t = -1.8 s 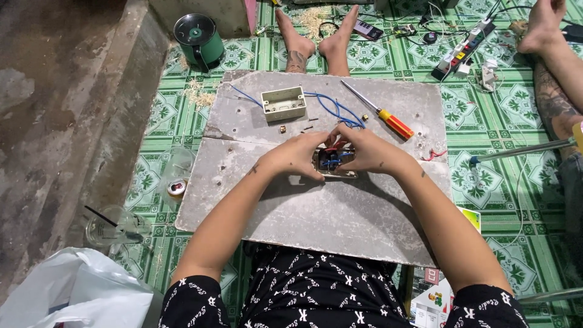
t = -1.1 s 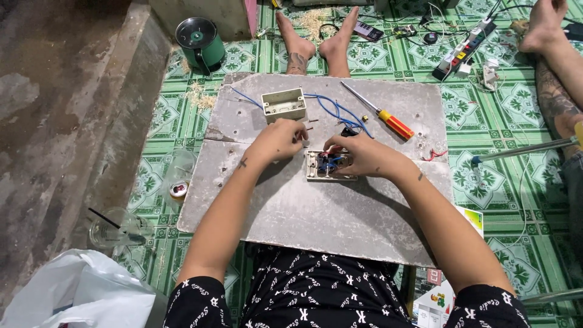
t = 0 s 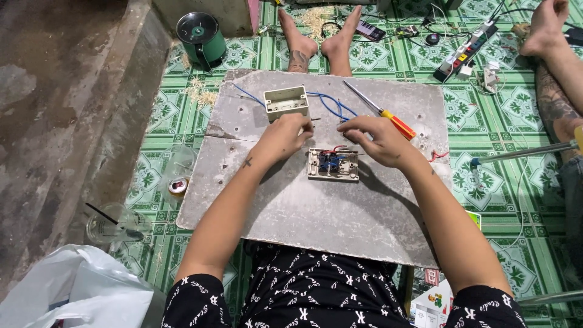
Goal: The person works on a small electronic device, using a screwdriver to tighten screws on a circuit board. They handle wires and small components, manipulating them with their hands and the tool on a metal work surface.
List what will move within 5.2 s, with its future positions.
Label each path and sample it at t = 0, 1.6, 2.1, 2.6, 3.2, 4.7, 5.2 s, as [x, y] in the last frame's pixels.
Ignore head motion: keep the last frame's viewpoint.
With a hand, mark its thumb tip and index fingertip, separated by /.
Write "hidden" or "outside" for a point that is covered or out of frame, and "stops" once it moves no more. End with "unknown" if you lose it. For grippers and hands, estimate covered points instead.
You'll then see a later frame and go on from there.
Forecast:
right hand: [347, 131]/[338, 129] [355, 138]/[355, 135] [353, 144]/[353, 138] [358, 142]/[354, 140] [354, 146]/[352, 145] [344, 165]/[339, 159] [337, 161]/[334, 156]

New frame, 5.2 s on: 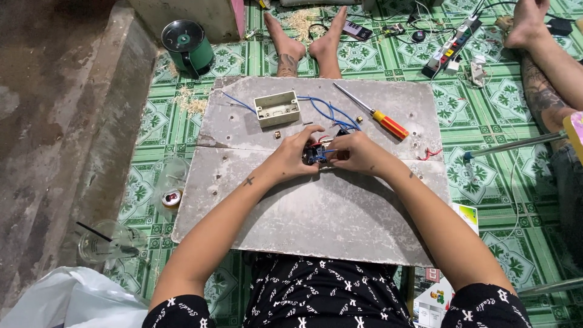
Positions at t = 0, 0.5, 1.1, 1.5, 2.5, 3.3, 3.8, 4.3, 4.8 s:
red and yellow screwdriver handle: [390, 125] [390, 125] [390, 125] [390, 125] [388, 123] [410, 91] [351, 105] [345, 115] [348, 114]
metal screwdriver shaft: [353, 97] [353, 97] [353, 97] [353, 97] [352, 95] [361, 114] [341, 148] [330, 153] [329, 152]
right hand: [331, 163]/[327, 158] [332, 162]/[327, 160] [334, 160]/[329, 156] [336, 153]/[331, 151] [383, 120]/[382, 112] [392, 92]/[406, 81] [336, 111]/[342, 92] [334, 119]/[338, 102] [336, 119]/[343, 102]

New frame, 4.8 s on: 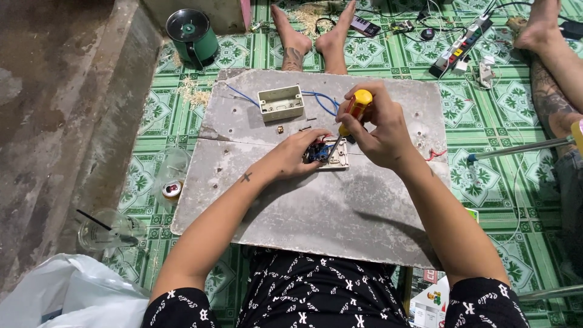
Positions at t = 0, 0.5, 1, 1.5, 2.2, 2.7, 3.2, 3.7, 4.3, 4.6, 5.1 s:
red and yellow screwdriver handle: [355, 110] [360, 109] [362, 109] [363, 115] [354, 129] [358, 123] [362, 122] [358, 122] [359, 122] [360, 119] [424, 87]
metal screwdriver shaft: [334, 149] [335, 148] [336, 148] [336, 149] [333, 153] [334, 150] [335, 152] [334, 151] [334, 151] [334, 150] [354, 119]
right hand: [343, 115]/[351, 97] [345, 114]/[359, 95] [346, 114]/[362, 94] [343, 122]/[364, 91] [338, 133]/[344, 108] [345, 127]/[348, 100] [355, 121]/[352, 95] [346, 126]/[349, 96] [352, 123]/[350, 97] [352, 122]/[355, 93] [423, 89]/[440, 60]

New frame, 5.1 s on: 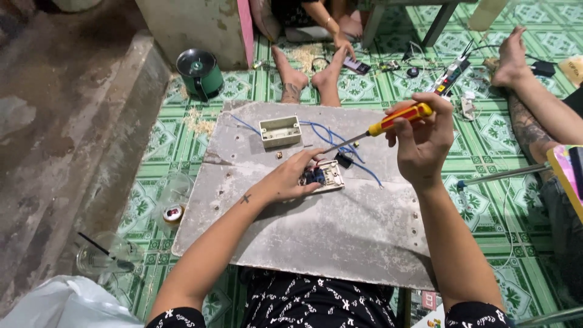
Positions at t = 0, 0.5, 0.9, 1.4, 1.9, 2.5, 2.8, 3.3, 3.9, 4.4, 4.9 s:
red and yellow screwdriver handle: [401, 118] [367, 132] [392, 121] [347, 131] [326, 149] stops
metal screwdriver shaft: [343, 144] [318, 153] [317, 147] [268, 132] [263, 131] [263, 131] [264, 132] [266, 133] [266, 136] stops
left hand: [318, 187]/[325, 150] [317, 167]/[320, 152] [307, 156]/[311, 158] [284, 134]/[285, 133] [271, 131]/[270, 127] [272, 132]/[272, 128] [274, 133]/[272, 128] [281, 136]/[279, 133] [284, 138]/[282, 136] stops
right hand: [401, 119]/[414, 96] [362, 137]/[377, 115] [397, 121]/[412, 104] [337, 140]/[357, 138] [318, 156]/[333, 159] [320, 154]/[333, 158] [322, 152]/[334, 157] [321, 154]/[335, 157] [318, 155]/[333, 159] [319, 155]/[332, 160] [317, 156]/[328, 156]

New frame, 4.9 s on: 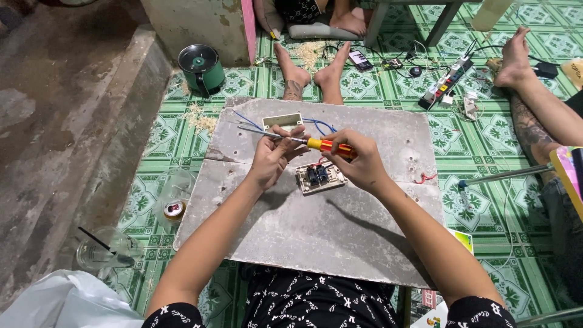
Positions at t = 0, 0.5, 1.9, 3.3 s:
red and yellow screwdriver handle: [332, 148] [330, 149] [364, 143] [355, 144]
metal screwdriver shaft: [272, 135] [273, 136] [339, 170] [332, 169]
left hand: [291, 137]/[289, 136] [295, 140]/[294, 138] [322, 185]/[333, 149] [322, 184]/[331, 153]
right hand: [322, 153]/[334, 153] [322, 153]/[332, 152] [349, 152]/[355, 126] [349, 150]/[346, 121]

